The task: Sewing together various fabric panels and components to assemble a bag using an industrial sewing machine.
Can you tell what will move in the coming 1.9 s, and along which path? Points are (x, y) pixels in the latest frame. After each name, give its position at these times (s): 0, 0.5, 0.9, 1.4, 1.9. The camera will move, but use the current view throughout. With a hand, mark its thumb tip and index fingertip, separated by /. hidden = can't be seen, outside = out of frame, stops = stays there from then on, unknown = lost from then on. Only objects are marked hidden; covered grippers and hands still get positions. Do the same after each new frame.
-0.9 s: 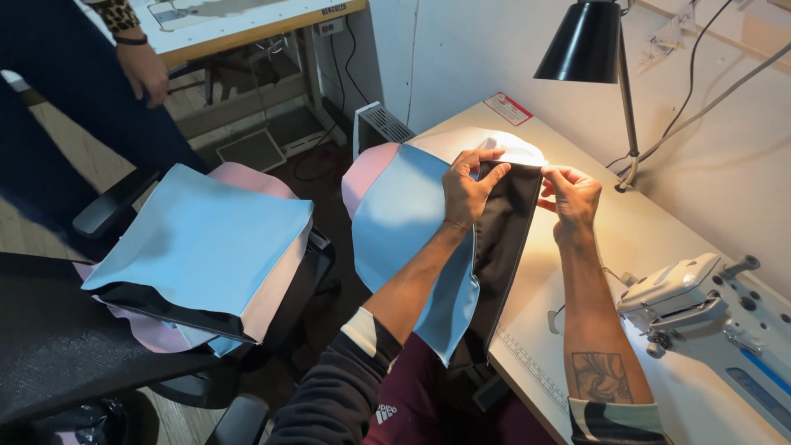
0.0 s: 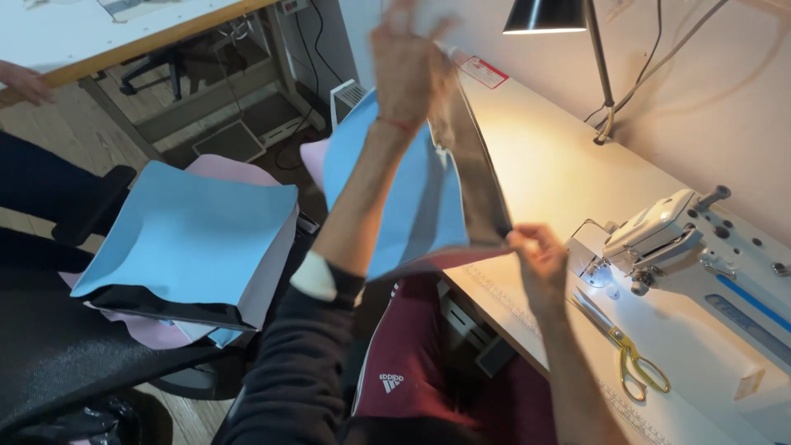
blue, pink and black fabric bag: (414, 198) (426, 244) (447, 286) (471, 324) (482, 366)
left hand: (462, 72)/(462, 48) (495, 136)/(498, 141) (596, 380)/(602, 376) outside/(546, 433) (463, 308)/(472, 292)
right hand: (510, 237)/(509, 232) (504, 238)/(499, 238) (511, 224)/(493, 231) (511, 295)/(504, 279) (514, 310)/(511, 266)

